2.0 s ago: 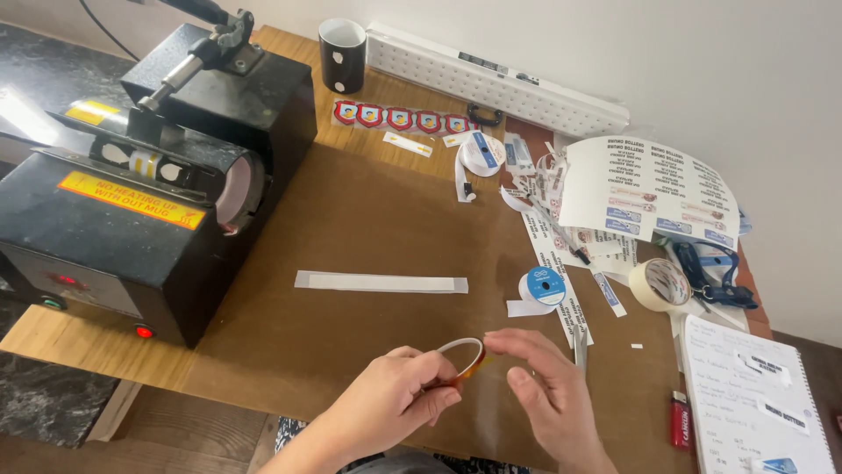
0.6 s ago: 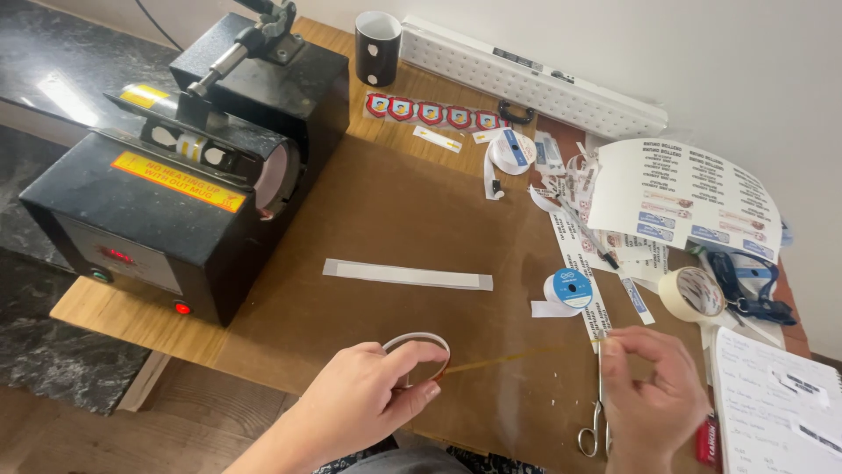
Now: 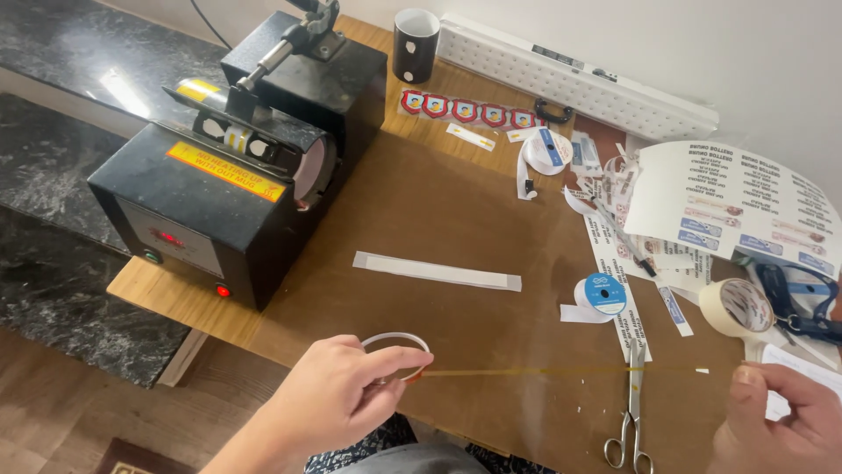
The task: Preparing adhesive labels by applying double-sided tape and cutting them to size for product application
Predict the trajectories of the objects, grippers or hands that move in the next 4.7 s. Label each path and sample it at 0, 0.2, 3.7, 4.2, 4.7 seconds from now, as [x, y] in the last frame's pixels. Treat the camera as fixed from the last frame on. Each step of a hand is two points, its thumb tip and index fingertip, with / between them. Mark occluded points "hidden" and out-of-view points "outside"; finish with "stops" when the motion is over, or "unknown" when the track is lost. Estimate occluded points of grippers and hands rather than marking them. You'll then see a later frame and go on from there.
thin roll of amber tape: [393, 358] [380, 353] [428, 194] stops
strip of yellow tape: [572, 370] [577, 369] [822, 341] [654, 304] [554, 290]
left hand: [391, 376]/[425, 363] [394, 360]/[416, 355] [442, 225]/[453, 197] [614, 303]/[659, 285] [498, 295]/[498, 300]
right hand: [746, 367]/[735, 375] [762, 382]/[754, 377] outside [735, 268]/[754, 294] [612, 293]/[615, 288]

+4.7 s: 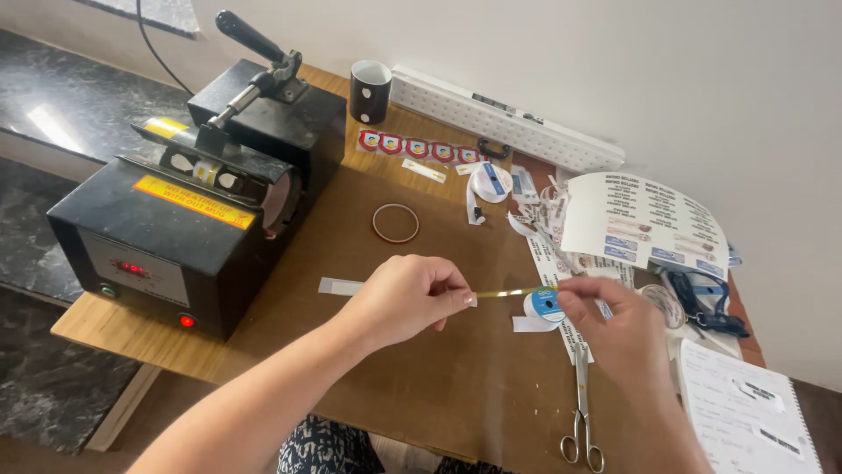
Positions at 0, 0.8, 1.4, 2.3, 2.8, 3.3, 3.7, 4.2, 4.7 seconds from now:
strip of yellow tape: [513, 292] [454, 315] [411, 291] [400, 283] [396, 285] [396, 282] [405, 283] stops
left hand: [467, 297]/[467, 303] [431, 317]/[437, 317] [346, 287]/[347, 291] [342, 281]/[336, 278] [336, 287]/[332, 276] [336, 286]/[332, 276] [334, 268]/[333, 282] [332, 275]/[329, 280] [333, 277]/[332, 278]
right hand: [560, 293]/[562, 290] [466, 317]/[467, 321] [468, 295]/[464, 295] [455, 312]/[459, 290] [457, 310]/[456, 292] [458, 308]/[456, 290] [466, 290]/[465, 292] [467, 298]/[472, 286] [463, 297]/[461, 289]

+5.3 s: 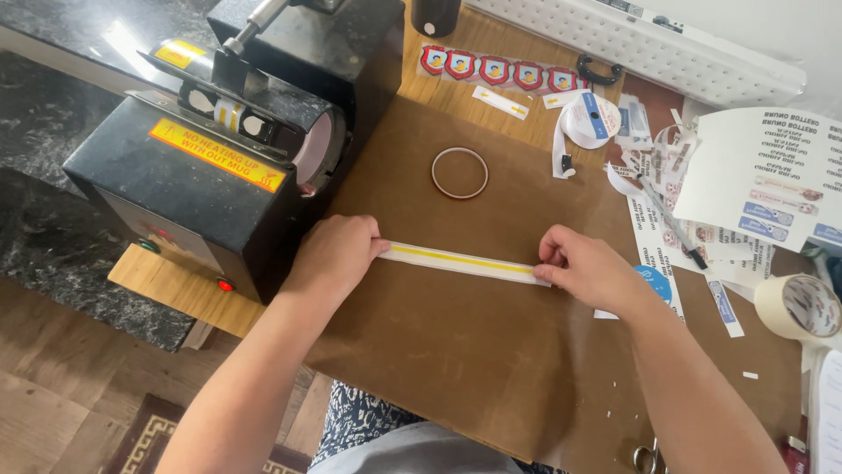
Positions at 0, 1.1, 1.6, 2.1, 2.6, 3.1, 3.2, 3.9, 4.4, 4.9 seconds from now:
left hand: [380, 241]/[375, 251] [381, 236]/[375, 249] [382, 239]/[374, 246] [384, 235]/[375, 239] [386, 229]/[374, 245] [390, 274]/[382, 271] [387, 279]/[375, 279] [385, 276]/[377, 279] [385, 268]/[378, 274] [387, 280]/[373, 281]

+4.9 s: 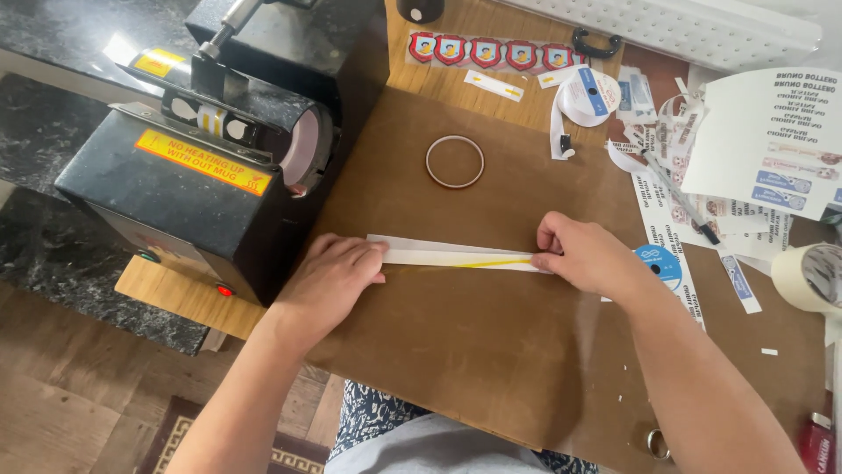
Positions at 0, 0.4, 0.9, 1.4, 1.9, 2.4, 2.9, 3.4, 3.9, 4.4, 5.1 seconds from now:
strip of yellow tape: [459, 265] [458, 262] [460, 254] [456, 252] [457, 251] [458, 253] [468, 256] [447, 253] [442, 253] stops
white paper strip: [457, 259] [457, 266] [457, 259] [455, 257] [455, 257] [456, 260] [462, 260] [447, 260] [442, 260] [439, 254] [438, 253]
left hand: [384, 276]/[371, 277] [384, 264]/[366, 264] [383, 242]/[370, 251] [380, 232]/[370, 245] [381, 236]/[369, 245] [382, 235]/[368, 243] [382, 242]/[368, 246] stops
right hand: [538, 266]/[544, 252] [545, 265]/[549, 254] [539, 268]/[550, 249] [537, 267]/[547, 251] [538, 265]/[547, 250] [533, 268]/[583, 256] [556, 244]/[593, 247] [489, 265]/[486, 246] [465, 268]/[464, 235] [459, 264]/[455, 243] [463, 261]/[457, 243]

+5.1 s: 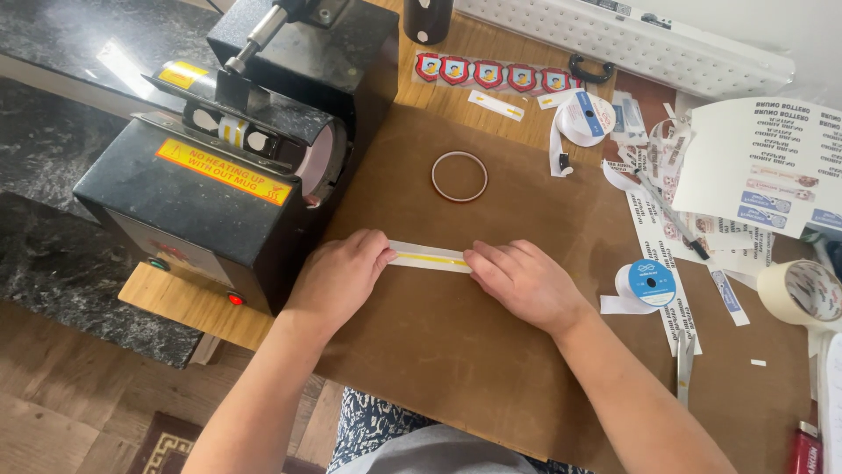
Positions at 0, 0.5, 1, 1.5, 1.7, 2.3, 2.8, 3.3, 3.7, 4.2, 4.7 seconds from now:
strip of yellow tape: [450, 261] [456, 263] [475, 263] stops
white paper strip: [450, 263] [456, 264] [472, 264] stops
piece of white ribbon: [449, 254] [449, 254] [449, 254] [449, 254] [449, 254] [449, 254] [449, 254] [449, 254] [449, 254] [498, 262] [497, 260]
left hand: [390, 255]/[377, 255] [389, 273]/[383, 259] [389, 265]/[385, 260] [389, 264]/[384, 261] [390, 263]/[384, 262] [390, 259]/[384, 254] [390, 256]/[379, 252] [392, 247]/[379, 249] [398, 257]/[386, 243] stops
right hand: [473, 272]/[468, 254] [479, 272]/[476, 250] [589, 268]/[576, 250] [581, 274]/[587, 278] [582, 276]/[585, 280] [576, 280]/[581, 285] [576, 281]/[581, 288] [576, 282]/[581, 289] [578, 280]/[584, 285] [569, 293]/[584, 295] [570, 296]/[585, 298]

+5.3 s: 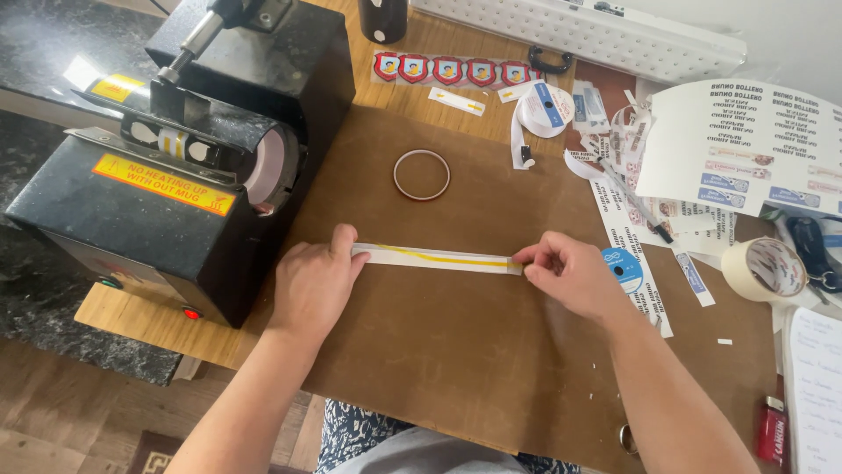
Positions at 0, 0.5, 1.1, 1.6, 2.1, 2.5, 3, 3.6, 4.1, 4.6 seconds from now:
right hand: [527, 274]/[538, 276] [501, 268]/[537, 267] [505, 267]/[533, 270] [504, 268]/[532, 269] [505, 269]/[531, 267] [504, 268]/[531, 267] [503, 267]/[532, 267] [509, 270]/[534, 237] [531, 272]/[533, 250] [514, 270]/[495, 253]

